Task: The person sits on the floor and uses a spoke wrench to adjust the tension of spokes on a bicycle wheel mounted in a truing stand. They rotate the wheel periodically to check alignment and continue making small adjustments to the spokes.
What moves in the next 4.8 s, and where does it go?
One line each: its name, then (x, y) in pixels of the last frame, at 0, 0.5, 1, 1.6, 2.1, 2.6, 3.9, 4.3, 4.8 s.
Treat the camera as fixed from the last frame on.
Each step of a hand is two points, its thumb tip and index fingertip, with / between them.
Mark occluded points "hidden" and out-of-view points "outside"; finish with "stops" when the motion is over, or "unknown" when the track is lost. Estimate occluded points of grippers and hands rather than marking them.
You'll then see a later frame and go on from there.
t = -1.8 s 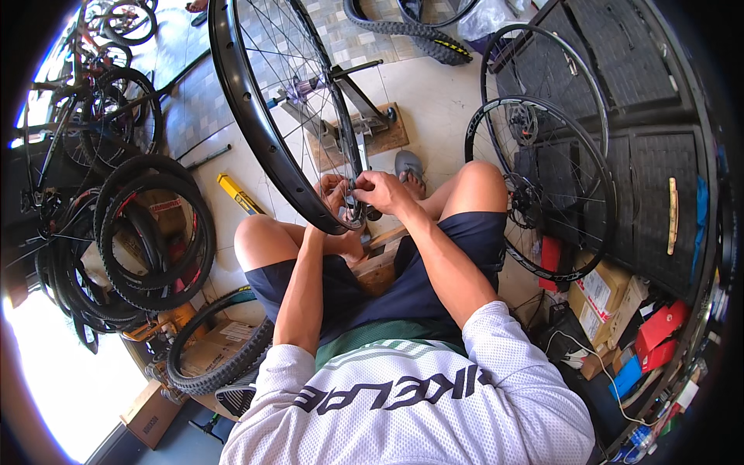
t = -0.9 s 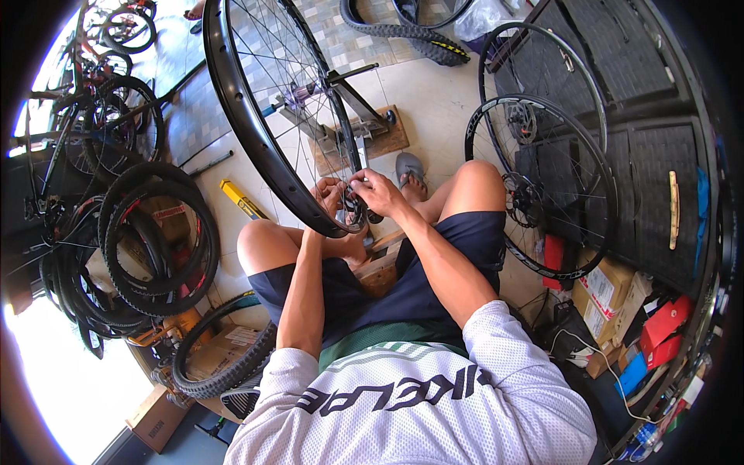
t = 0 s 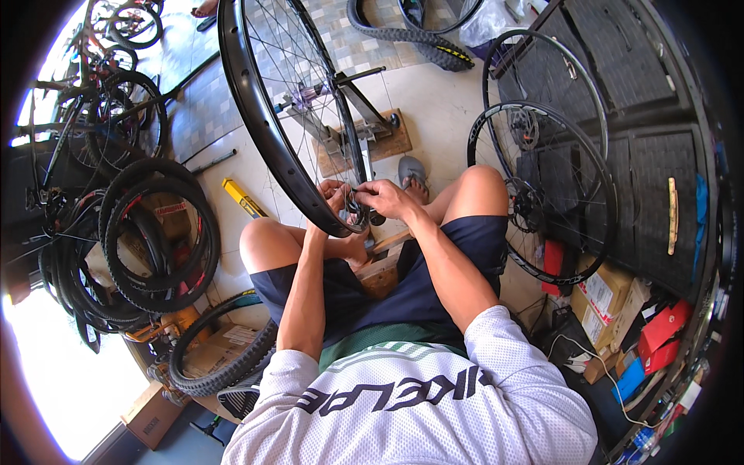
small metal spoke wrench: (353, 192) (369, 180) (357, 190) (354, 188) (354, 187) (354, 190) (352, 195) (352, 190) (354, 188)
right hand: (357, 197)/(353, 195) (366, 184)/(373, 184) (357, 193)/(362, 190) (355, 192)/(359, 185) (361, 192)/(362, 184) (355, 193)/(354, 196) (358, 199)/(358, 191) (352, 199)/(356, 186) (358, 191)/(359, 189)

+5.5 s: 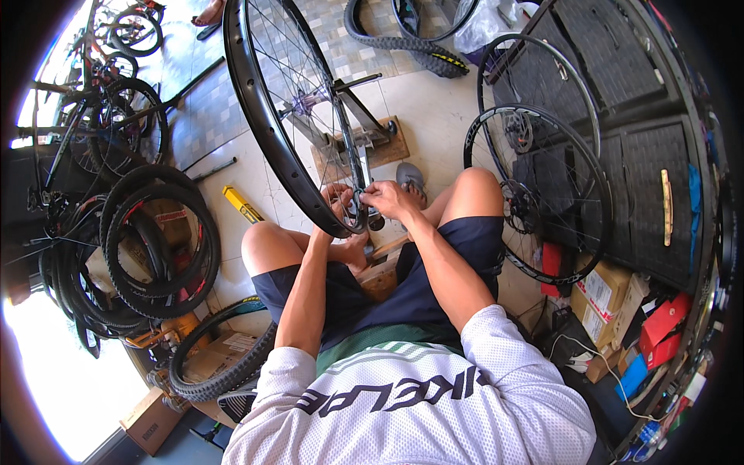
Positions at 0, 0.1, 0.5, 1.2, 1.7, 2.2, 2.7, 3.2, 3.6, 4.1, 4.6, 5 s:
left hand: (349, 189)/(347, 189) (350, 188)/(348, 189) (347, 186)/(346, 188) (346, 184)/(344, 189) (345, 185)/(346, 191) (345, 189)/(346, 191) (343, 190)/(344, 190) (343, 188)/(343, 192) (342, 187)/(343, 190) (344, 187)/(345, 190) (331, 185)/(336, 189) (349, 189)/(348, 189)
right hand: (360, 197)/(366, 198) (359, 198)/(362, 198) (349, 204)/(361, 195) (353, 200)/(356, 191) (357, 193)/(357, 192) (363, 187)/(368, 188) (351, 204)/(359, 200) (355, 200)/(357, 189) (350, 203)/(353, 189) (359, 195)/(363, 193) (354, 195)/(354, 194) (362, 196)/(368, 195)

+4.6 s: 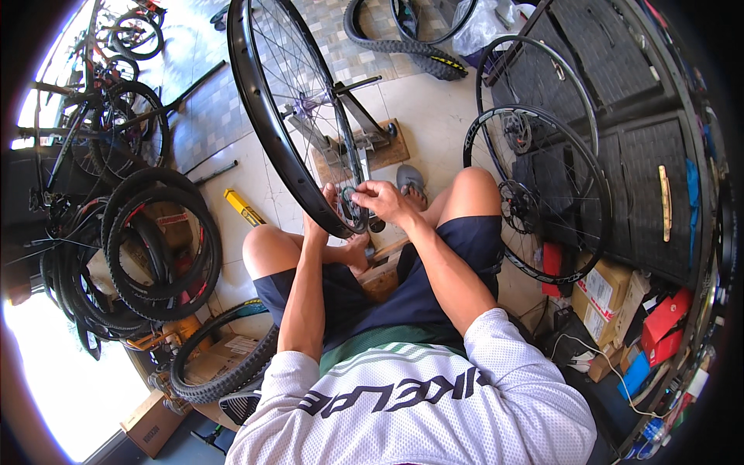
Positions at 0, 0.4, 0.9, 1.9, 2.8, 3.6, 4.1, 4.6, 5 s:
left hand: (332, 187)/(336, 191) (349, 191)/(349, 190) (346, 186)/(347, 189) (348, 186)/(346, 190) (337, 187)/(341, 193) stops

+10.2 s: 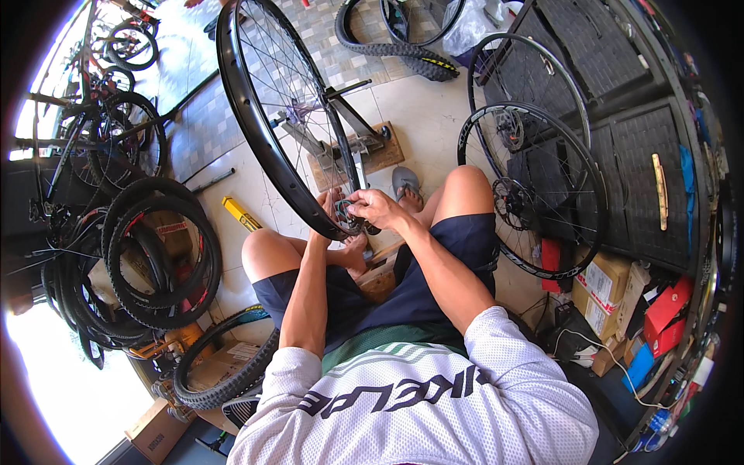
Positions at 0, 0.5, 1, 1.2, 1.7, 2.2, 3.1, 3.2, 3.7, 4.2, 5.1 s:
small metal spoke wrench: (344, 205) (356, 198) (347, 201) (349, 201) (347, 193) (351, 196) (352, 185) (360, 185) (347, 199) (349, 201) (345, 197)
right hand: (348, 209)/(345, 204) (357, 202)/(365, 201) (343, 209)/(353, 201) (345, 208)/(354, 197) (350, 198)/(352, 188) (348, 207)/(352, 186) (353, 191)/(354, 193) (358, 190)/(364, 191) (348, 207)/(354, 202) (346, 210)/(353, 195) (345, 213)/(350, 190)

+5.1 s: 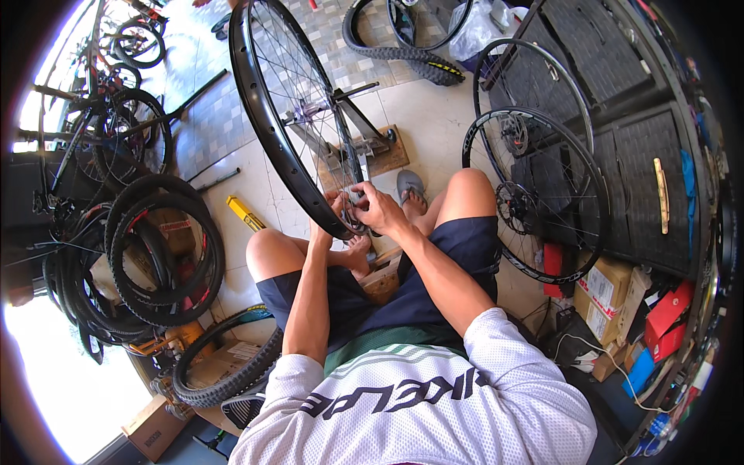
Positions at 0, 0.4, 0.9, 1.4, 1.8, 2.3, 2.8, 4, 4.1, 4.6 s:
small metal spoke wrench: (351, 195) (354, 197) (351, 198) (355, 199) (353, 202) (356, 195) (353, 193) (360, 186) (368, 179) (357, 197)
right hand: (351, 211)/(357, 188) (354, 206)/(355, 183) (357, 196)/(357, 199) (359, 200)/(366, 199) (352, 206)/(362, 201) (358, 202)/(360, 191) (354, 200)/(358, 193) (362, 185)/(365, 188) (367, 182)/(371, 186) (357, 200)/(361, 201)

